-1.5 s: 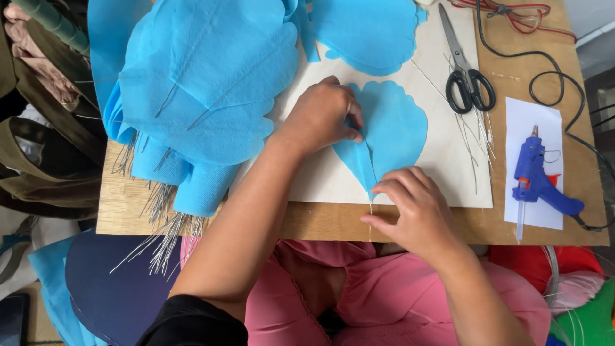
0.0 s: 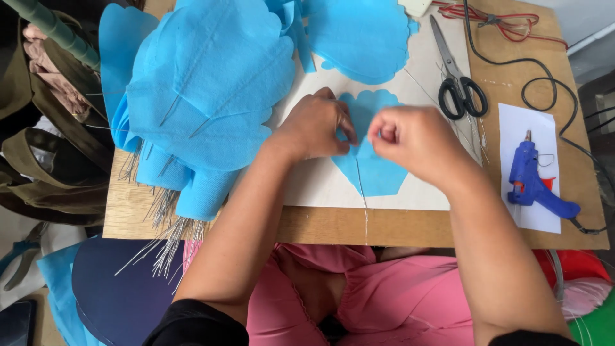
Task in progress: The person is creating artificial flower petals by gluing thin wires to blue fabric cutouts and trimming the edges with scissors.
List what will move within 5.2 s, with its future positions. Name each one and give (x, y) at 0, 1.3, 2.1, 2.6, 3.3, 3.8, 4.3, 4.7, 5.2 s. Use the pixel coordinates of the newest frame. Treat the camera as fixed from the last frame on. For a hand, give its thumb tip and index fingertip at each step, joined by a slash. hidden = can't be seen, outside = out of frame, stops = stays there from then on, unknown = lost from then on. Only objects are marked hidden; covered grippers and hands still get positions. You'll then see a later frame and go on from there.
blue hot glue gun: (527, 177) (527, 177) (527, 177) (536, 183) (578, 185) (607, 188) outside (483, 122) (405, 135)
narrow blue fabric strip: (344, 135) (350, 113) (358, 121) (356, 123) (355, 122) (354, 120) (350, 119) stops
white paper sheet: (529, 167) (529, 167) (529, 167) (529, 167) (555, 179) (525, 181) stops
left hand: (349, 148)/(351, 141) (352, 121)/(336, 121) (363, 139)/(367, 127) (360, 131)/(363, 122) (359, 131)/(363, 122) (351, 132)/(353, 122) (347, 131)/(349, 121) (343, 125)/(346, 115) (343, 121)/(344, 99)
right hand: (373, 146)/(381, 143) (375, 208)/(377, 211) (589, 223)/(585, 193) (550, 218)/(553, 186) (560, 195)/(590, 192) (573, 195)/(593, 188) outside (474, 144)/(471, 153) (403, 154)/(415, 163)

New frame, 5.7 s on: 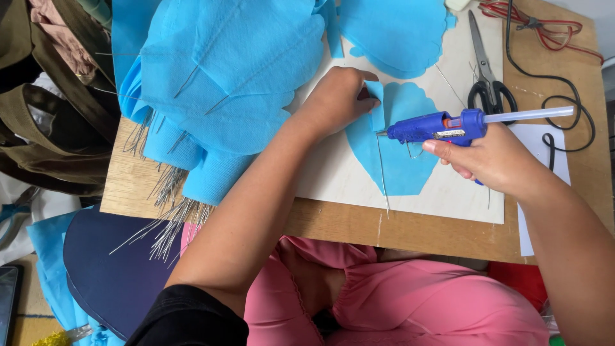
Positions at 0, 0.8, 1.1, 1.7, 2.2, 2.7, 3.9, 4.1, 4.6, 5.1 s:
blue hot glue gun: (439, 128) (441, 130) (445, 127) (442, 131) (445, 131) (446, 133) (444, 142) (436, 146) (443, 146) (441, 150)
right hand: (432, 149)/(439, 154) (432, 156)/(440, 157) (432, 153)/(442, 155) (429, 158)/(439, 158) (430, 158)/(445, 162) (431, 160)/(441, 160) (432, 167)/(436, 163) (423, 171)/(437, 169) (433, 172)/(435, 166) (431, 176)/(438, 172)

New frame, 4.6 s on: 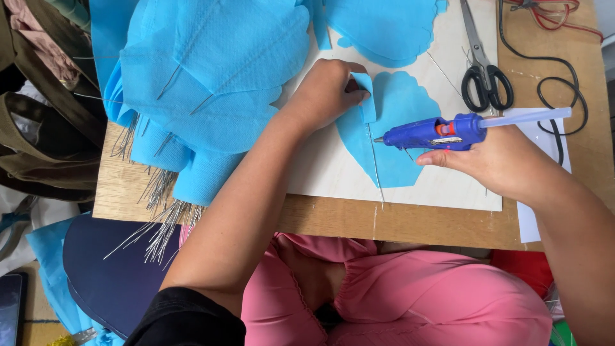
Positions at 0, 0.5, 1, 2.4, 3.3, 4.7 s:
blue hot glue gun: (436, 134) (434, 138) (413, 185) (552, 154) stops
narrow blue fabric strip: (366, 94) (366, 94) (370, 94) (369, 88) (405, 105) (369, 143)
left hand: (360, 98)/(363, 75) (359, 98)/(362, 73) (363, 98)/(368, 78) (365, 103)/(364, 97) (371, 57)/(365, 101) (360, 125)/(368, 102)
right hand: (426, 160)/(429, 154) (424, 165)/(433, 160) (437, 171)/(439, 166) (421, 121)/(430, 91) (380, 129)/(384, 106) (364, 178)/(369, 167)

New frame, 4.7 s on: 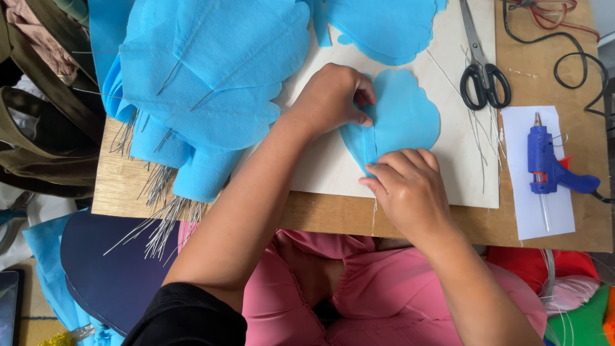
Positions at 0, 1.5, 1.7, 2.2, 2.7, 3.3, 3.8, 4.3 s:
narrow blue fabric strip: (368, 146) (375, 143) (386, 131) (389, 129) (383, 126) (390, 102) (404, 106) (404, 106)
blue fabric petal cutout: (394, 121) (394, 121) (404, 113) (404, 108) (397, 112) (386, 96) (375, 107) (375, 107)
thin metal wire: hidden hidden (377, 144) (366, 156) (360, 158) (361, 153) (358, 164) (358, 164)
left hand: (360, 129)/(369, 106) (367, 106)/(368, 97) (380, 141)/(376, 94) (391, 141)/(373, 91) (382, 129)/(368, 70) (363, 147)/(368, 109) (351, 153)/(360, 128) (368, 163)/(374, 153)
right hand: (364, 180)/(368, 169) (421, 184)/(430, 114) (480, 187)/(478, 132) (457, 185)/(465, 148) (446, 187)/(463, 152) (494, 183)/(509, 153) (594, 198)/(614, 164) (569, 194)/(565, 156)

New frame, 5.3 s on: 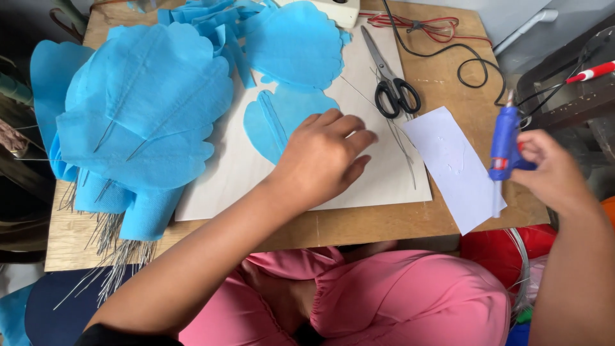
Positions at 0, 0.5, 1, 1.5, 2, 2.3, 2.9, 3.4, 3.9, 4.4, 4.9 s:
blue hot glue gun: (505, 144) (530, 121) (401, 144) (330, 152) (318, 151) (325, 149) (324, 150) (328, 147) (321, 151) stops
narrow blue fabric strip: (276, 128) (283, 126) (276, 144) (262, 137) (260, 136) (263, 136) stops
left hand: (358, 158)/(367, 140) (300, 189)/(309, 167) (285, 140)/(285, 133) (265, 126)/(263, 123) (265, 124)/(265, 121) (267, 125)/(267, 121) stops
right hand: (512, 178)/(520, 144) (517, 152)/(514, 118) (422, 170)/(403, 139) (348, 167)/(345, 158) (336, 165)/(334, 154) (344, 163)/(342, 154) (342, 165)/(342, 157) (345, 162)/(349, 152) (339, 167)/(347, 163) stops

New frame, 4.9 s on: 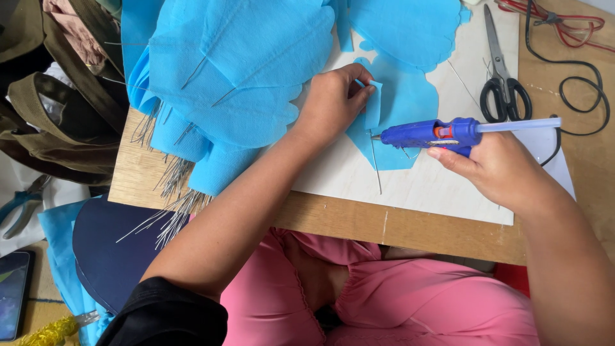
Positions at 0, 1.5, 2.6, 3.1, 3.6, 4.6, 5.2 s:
blue hot glue gun: (433, 135) (436, 140) (441, 142) (431, 146) (438, 145) (449, 145) (517, 188)
right hand: (439, 157)/(445, 155) (443, 163)/(451, 164) (449, 166)/(453, 163) (440, 168)/(446, 162) (447, 168)/(455, 165) (455, 168)/(461, 155) (548, 205)/(540, 181)

